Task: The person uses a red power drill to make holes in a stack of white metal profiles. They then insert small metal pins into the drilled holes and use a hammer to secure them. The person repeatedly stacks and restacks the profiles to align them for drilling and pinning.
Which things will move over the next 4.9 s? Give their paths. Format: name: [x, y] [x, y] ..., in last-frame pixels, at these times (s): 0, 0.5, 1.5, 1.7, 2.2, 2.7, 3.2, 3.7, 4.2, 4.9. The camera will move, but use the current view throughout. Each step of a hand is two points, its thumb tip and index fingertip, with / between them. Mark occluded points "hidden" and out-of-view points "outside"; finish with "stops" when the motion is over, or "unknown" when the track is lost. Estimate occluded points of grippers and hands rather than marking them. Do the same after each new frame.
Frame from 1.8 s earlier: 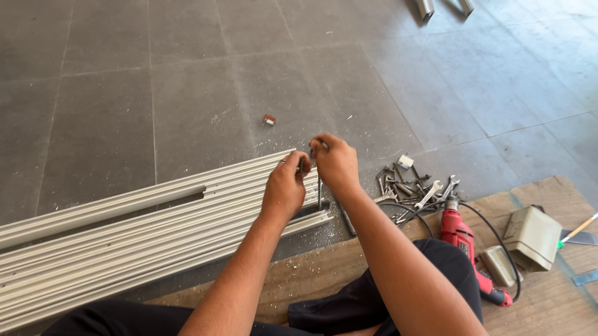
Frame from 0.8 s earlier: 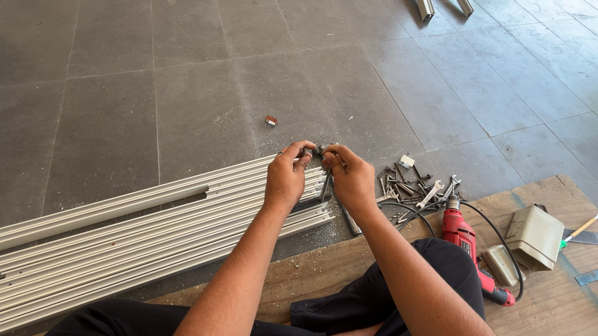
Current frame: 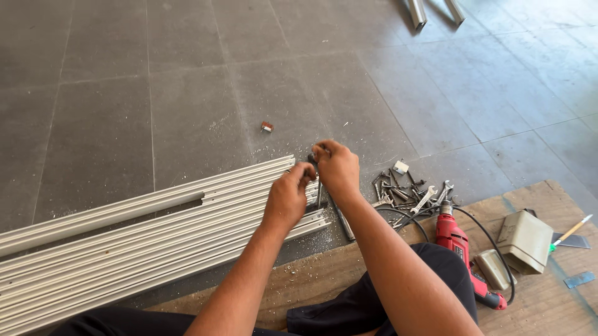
metal clamp tool with two rods: [313, 186] [309, 177] [299, 183] [299, 182] [311, 174] [310, 174] [307, 174] [304, 170] [310, 162] [311, 163]
left hand: [308, 177]/[313, 172] [301, 158]/[308, 150] [290, 171]/[294, 167] [287, 162]/[293, 155] [302, 152]/[308, 146] [301, 154]/[308, 146] [299, 158]/[305, 154] [296, 151]/[303, 145] [305, 142]/[312, 134] [305, 141]/[311, 135]
right hand: [317, 146]/[318, 144] [321, 152]/[320, 149] [301, 142]/[301, 142] [306, 150]/[305, 146] [321, 146]/[320, 142] [321, 146]/[319, 144] [312, 134]/[312, 135] [308, 134]/[311, 133] [321, 133]/[322, 132] [320, 133]/[320, 132]

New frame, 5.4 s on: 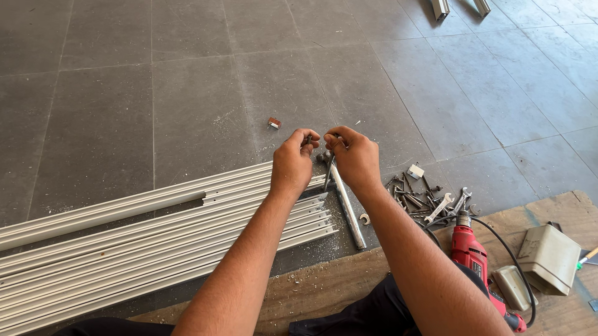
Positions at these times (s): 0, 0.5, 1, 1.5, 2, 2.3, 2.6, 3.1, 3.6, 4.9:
metal clamp tool with two rods: [319, 170] [319, 172] [319, 167] [324, 162] [323, 162] [324, 160] [323, 163] [320, 161] [320, 151] [314, 158]
left hand: [310, 143]/[316, 138] [311, 159]/[318, 154] [308, 146]/[317, 139] [312, 139]/[321, 133] [312, 138]/[321, 132] [308, 146]/[320, 139] [313, 153]/[321, 148] [312, 141]/[319, 136] [312, 129]/[320, 125] [310, 147]/[316, 146]
right hand: [328, 137]/[328, 135] [325, 132]/[326, 131] [328, 136]/[329, 131] [333, 133]/[333, 130] [332, 134]/[333, 134] [328, 128]/[330, 127] [325, 123]/[328, 125] [327, 128]/[330, 126] [330, 125]/[332, 124] [317, 118]/[320, 119]

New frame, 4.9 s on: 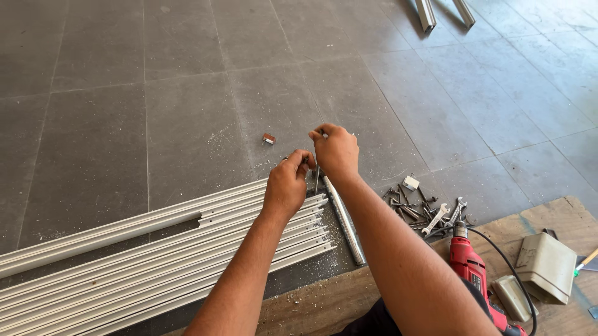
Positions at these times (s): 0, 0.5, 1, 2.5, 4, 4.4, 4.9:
metal clamp tool with two rods: [311, 174] [312, 175] [291, 169] [283, 162] [283, 145] [275, 135] [275, 138]
left hand: [307, 164]/[312, 162] [302, 155]/[308, 148] [280, 146]/[287, 142] [273, 141]/[279, 138] [273, 126]/[280, 122] [265, 111]/[271, 108] [268, 126]/[274, 123]
right hand: [312, 134]/[316, 134] [319, 150]/[321, 148] [298, 146]/[300, 147] [289, 137]/[293, 137] [291, 125]/[296, 125] [281, 112]/[286, 115] [277, 103]/[283, 113]

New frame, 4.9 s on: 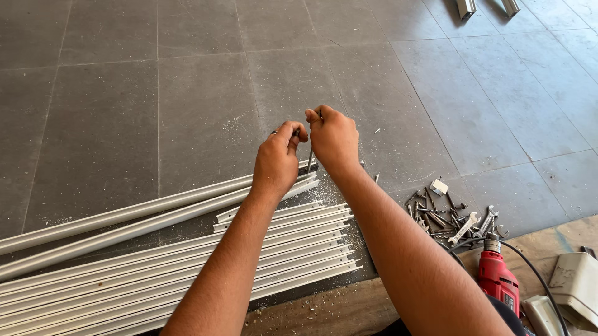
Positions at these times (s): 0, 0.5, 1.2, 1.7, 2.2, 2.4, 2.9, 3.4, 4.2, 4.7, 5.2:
metal clamp tool with two rods: [305, 152] [305, 159] [306, 138] [304, 133] [335, 134] [385, 150] [398, 169] stops
long white metal profile: [151, 203] [151, 203] [151, 203] [151, 203] [151, 203] [171, 206] [169, 222] [166, 218] [143, 222] stops
long white metal profile: [153, 223] [153, 223] [153, 223] [153, 223] [153, 223] [174, 216] [171, 231] [166, 228] [142, 232] stops
stack of white metal profiles: [173, 284] [173, 284] [173, 284] [173, 284] [173, 284] [173, 284] [173, 284] [179, 280] [166, 279] [156, 287] [151, 286]
left hand: [298, 138]/[304, 134] [297, 136]/[303, 133] [297, 103]/[302, 104] [300, 112]/[304, 112] [297, 152]/[278, 123] [271, 183]/[256, 172] [268, 209]/[254, 192] [267, 210]/[250, 196] [279, 254]/[257, 217] [284, 274]/[259, 239] [271, 263]/[246, 234]
right hand: [309, 111]/[313, 121] [311, 126]/[314, 131] [314, 106]/[318, 114] [309, 89]/[312, 101] [375, 110]/[367, 113] [447, 138]/[433, 140] [425, 192]/[418, 190] [306, 300]/[292, 258] [352, 222]/[357, 204] [349, 232]/[350, 211] [331, 239]/[329, 216]

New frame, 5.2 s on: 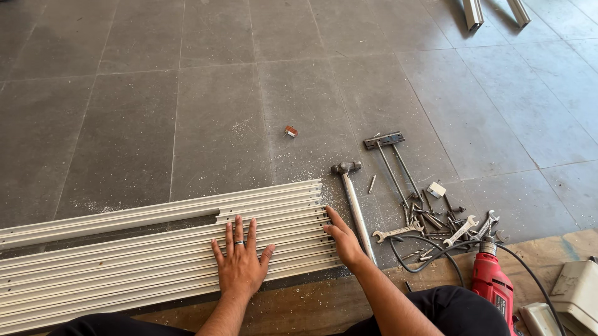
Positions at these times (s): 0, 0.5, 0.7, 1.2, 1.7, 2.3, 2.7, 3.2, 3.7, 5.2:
long white metal profile: [159, 205] [159, 205] [159, 205] [159, 205] [159, 205] [159, 205] [159, 205] [159, 205] [161, 203] [179, 169]
long white metal profile: [157, 215] [157, 215] [157, 215] [157, 215] [157, 215] [157, 215] [157, 215] [157, 215] [160, 213] [186, 189]
left hand: [272, 246]/[250, 220] [270, 244]/[250, 219] [270, 244]/[251, 219] [271, 246]/[253, 219] [269, 245]/[253, 220] [244, 230]/[223, 213] [223, 218]/[213, 206] [218, 213]/[213, 210] [188, 216]/[186, 196] [204, 182]/[199, 162]
right hand: [327, 227]/[328, 207] [339, 219]/[338, 203] [355, 224]/[352, 215] [345, 240]/[339, 230] [339, 240]/[337, 229] [346, 231]/[344, 221] [334, 204]/[330, 194] [329, 202]/[331, 189] [327, 189]/[322, 171] [284, 164]/[284, 158]

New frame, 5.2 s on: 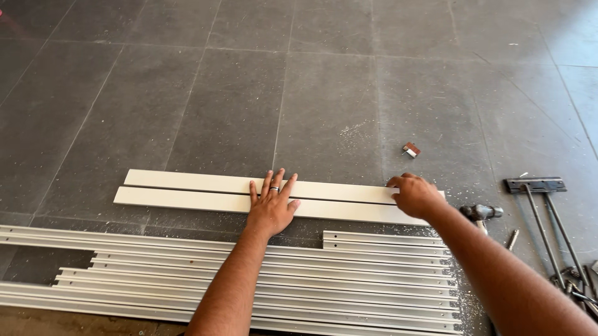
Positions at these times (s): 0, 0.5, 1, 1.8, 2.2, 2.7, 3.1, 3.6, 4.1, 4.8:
long white metal profile: [280, 188] [273, 189] [277, 188] [276, 191] [278, 200] [281, 241] stops
long white metal profile: [278, 205] [275, 208] [275, 208] [273, 207] [273, 217] [279, 259] stops
left hand: [299, 200]/[294, 175] [283, 197]/[278, 189] [282, 196]/[278, 187] [291, 224]/[280, 181] [296, 229]/[281, 189] [329, 308]/[311, 258] outside/[325, 284] outside outside [216, 277]/[205, 263]
right hand: [392, 196]/[390, 186] [386, 202]/[389, 199] [382, 207]/[386, 199] [375, 231]/[377, 188] [437, 229]/[449, 209] [479, 301]/[480, 289] [444, 289]/[449, 270] [413, 253]/[419, 233] [411, 277]/[415, 260] [401, 305]/[403, 290]

